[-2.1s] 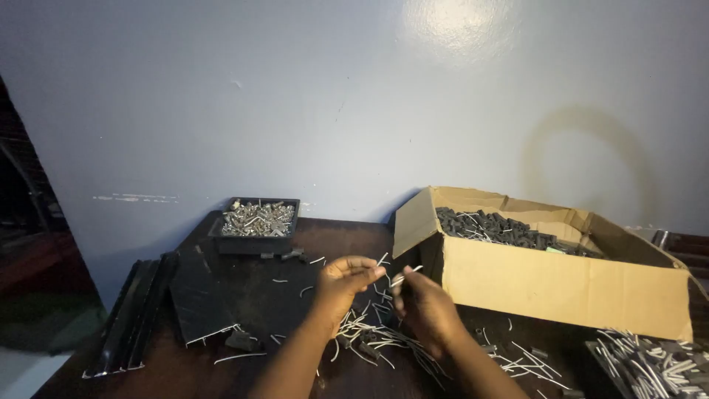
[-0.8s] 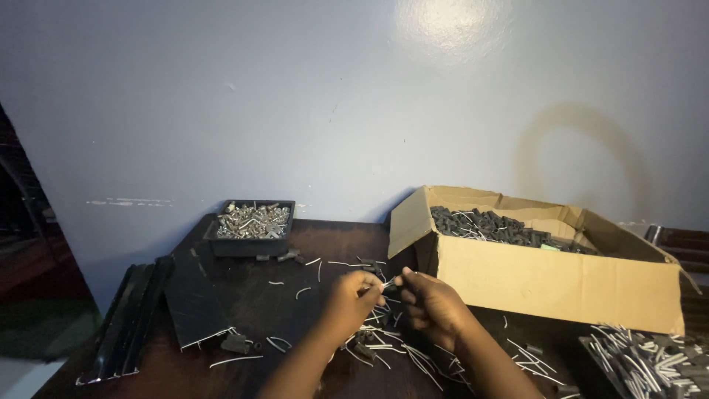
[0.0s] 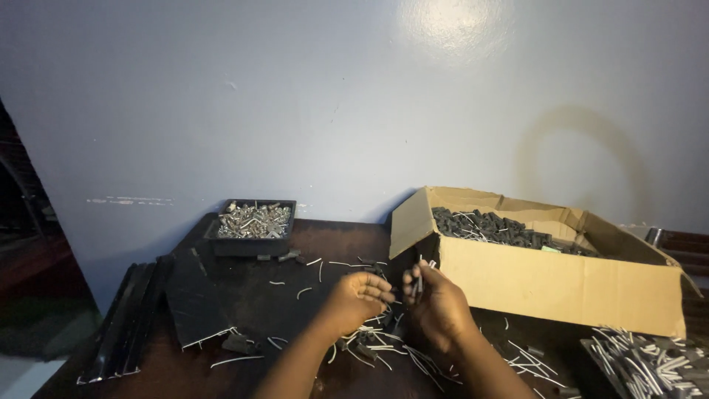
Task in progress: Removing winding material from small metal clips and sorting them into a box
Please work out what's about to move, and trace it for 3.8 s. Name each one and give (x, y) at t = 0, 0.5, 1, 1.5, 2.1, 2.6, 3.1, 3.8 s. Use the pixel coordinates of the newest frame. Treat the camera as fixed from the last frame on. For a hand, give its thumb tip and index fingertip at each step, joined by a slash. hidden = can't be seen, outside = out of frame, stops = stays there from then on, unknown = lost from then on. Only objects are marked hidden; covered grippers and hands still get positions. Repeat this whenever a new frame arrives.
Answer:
bunch of black clips with white wires: (421, 277) (538, 185) hidden hidden hidden hidden hidden hidden
bunch of black clips with white wires: hidden hidden hidden hidden (370, 305) (378, 289) (382, 294) (384, 297)
left hand: (384, 308)/(390, 291) (368, 339)/(369, 321) (326, 326)/(329, 323) (335, 316)/(344, 298) (340, 304)/(348, 308) (341, 323)/(342, 308) (339, 313)/(344, 308) (353, 314)/(355, 292)
right hand: (421, 261)/(419, 273) (534, 186)/(518, 185) (414, 245)/(400, 246) (382, 315)/(376, 307) (376, 321)/(368, 318) (379, 287)/(364, 275) (392, 305)/(388, 306) (382, 320)/(386, 322)

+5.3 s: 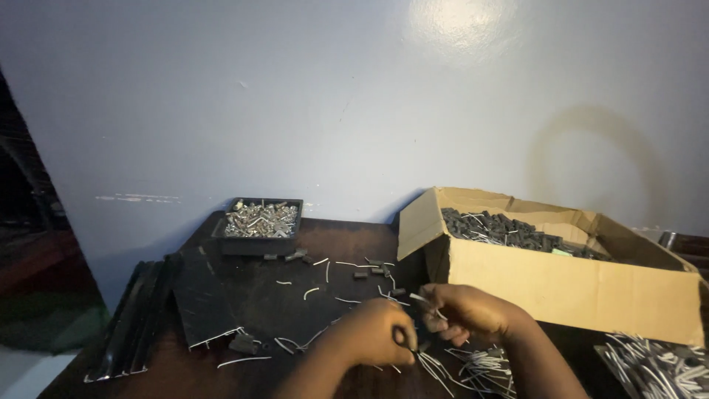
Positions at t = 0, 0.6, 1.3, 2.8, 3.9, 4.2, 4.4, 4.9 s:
bunch of black clips with white wires: (428, 308) (445, 284) (422, 290) (419, 297) (420, 294) (411, 291) (414, 295) (409, 301)
left hand: (408, 358)/(414, 349) (436, 375)/(432, 368) (393, 301)/(394, 301) (384, 308)/(388, 308) (407, 364)/(372, 338) (383, 331)/(376, 328) (381, 331)/(375, 333) (389, 325)/(379, 322)
right hand: (433, 307)/(434, 305) (441, 277)/(434, 275) (418, 273)/(414, 291) (407, 272)/(408, 288) (416, 272)/(416, 276) (408, 274)/(408, 281) (410, 279)/(410, 283) (403, 275)/(404, 291)

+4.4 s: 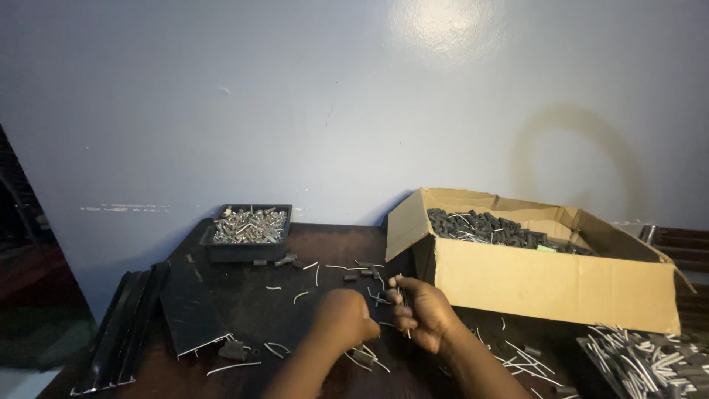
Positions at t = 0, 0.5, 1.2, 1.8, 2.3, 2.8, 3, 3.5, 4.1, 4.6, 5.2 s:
bunch of black clips with white wires: (399, 295) (394, 301) (390, 298) (395, 296) (385, 296) (397, 288) (447, 242) (462, 221) hidden hidden hidden
left hand: (368, 331)/(361, 334) (376, 325)/(366, 323) (395, 303)/(387, 302) (373, 341)/(370, 341) (380, 292)/(381, 290) (354, 283)/(348, 285) (332, 298)/(323, 297) (332, 337)/(330, 321) (325, 331)/(327, 307) (315, 311)/(324, 300) (307, 346)/(297, 339)
right hand: (395, 279)/(395, 282) (388, 275)/(389, 291) (391, 279)/(388, 294) (396, 276)/(391, 285) (385, 300)/(388, 304) (394, 269)/(385, 281) (456, 236)/(443, 228) (452, 219)/(459, 216) (356, 331)/(348, 316) (364, 314)/(359, 315) (355, 331)/(353, 330)

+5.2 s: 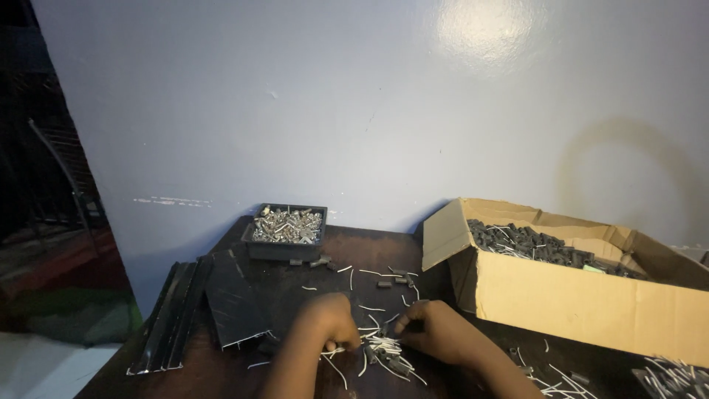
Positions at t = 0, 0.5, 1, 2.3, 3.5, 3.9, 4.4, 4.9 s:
bundle of white wire pieces: hidden hidden (389, 294) (370, 284) (377, 285) (372, 284) (376, 291) (391, 301)
left hand: (351, 349)/(340, 341) (355, 324)/(355, 330) (402, 292)/(394, 313) (372, 282)/(383, 276) (378, 282)/(390, 293) (375, 276)/(385, 291) (379, 277)/(387, 291) (392, 305)/(387, 308)
right hand: (399, 339)/(396, 338) (392, 355)/(388, 348) (404, 308)/(402, 299) (413, 350)/(403, 348) (408, 328)/(410, 338) (433, 345)/(432, 341) (409, 338)/(406, 330) (421, 344)/(413, 339)

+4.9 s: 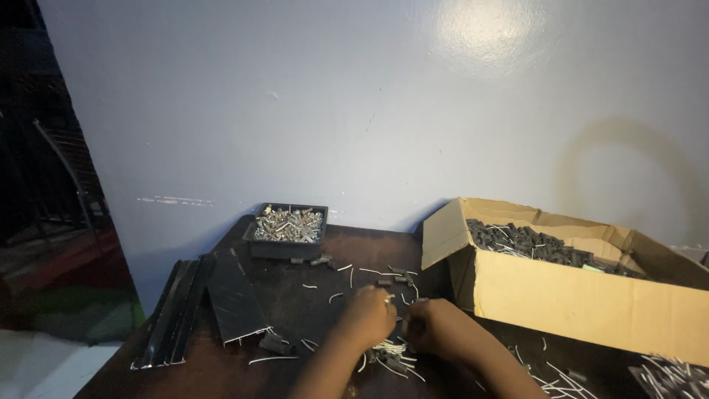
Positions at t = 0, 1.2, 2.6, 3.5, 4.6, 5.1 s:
bundle of white wire pieces: (389, 299) (385, 313) (400, 289) (327, 264) (372, 274) (329, 260)
left hand: (390, 303)/(385, 306) (390, 325)/(386, 323) (397, 292)/(402, 301) (334, 265)/(338, 264) (377, 278)/(384, 269) (336, 260)/(340, 255)
right hand: (418, 341)/(411, 336) (419, 329)/(421, 314) (400, 300)/(406, 302) (332, 346)/(328, 335) (381, 285)/(385, 293) (391, 297)/(387, 299)

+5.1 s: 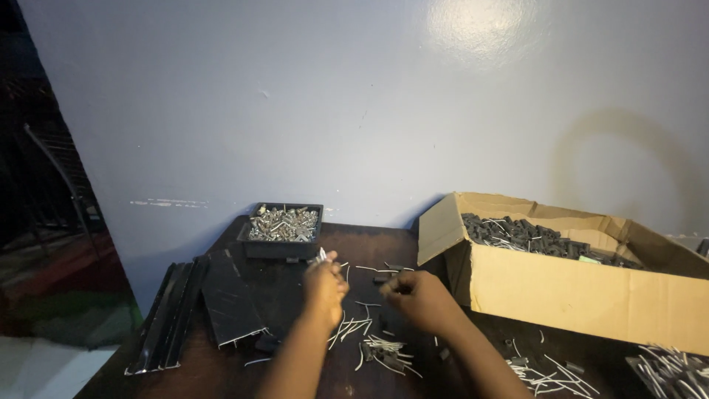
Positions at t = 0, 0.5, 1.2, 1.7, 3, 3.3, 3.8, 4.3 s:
bundle of white wire pieces: (325, 259) (305, 258) (362, 242) (448, 204) hidden hidden hidden hidden
cluster of white wires and black clips: (383, 350) (383, 350) (383, 350) (383, 350) (383, 350) (386, 344) (382, 329) (389, 328)
left hand: (332, 260)/(336, 254) (309, 265)/(319, 255) (366, 250)/(374, 245) (449, 213)/(452, 214) (369, 346)/(375, 336) (377, 351)/(380, 340) (379, 347)/(381, 336) (382, 345)/(383, 330)
right hand: (387, 296)/(383, 297) (337, 345)/(327, 335) (400, 309)/(379, 298) (515, 230)/(509, 220) (394, 345)/(381, 330) (399, 360)/(383, 335) (396, 349)/(392, 335) (395, 330)/(393, 324)

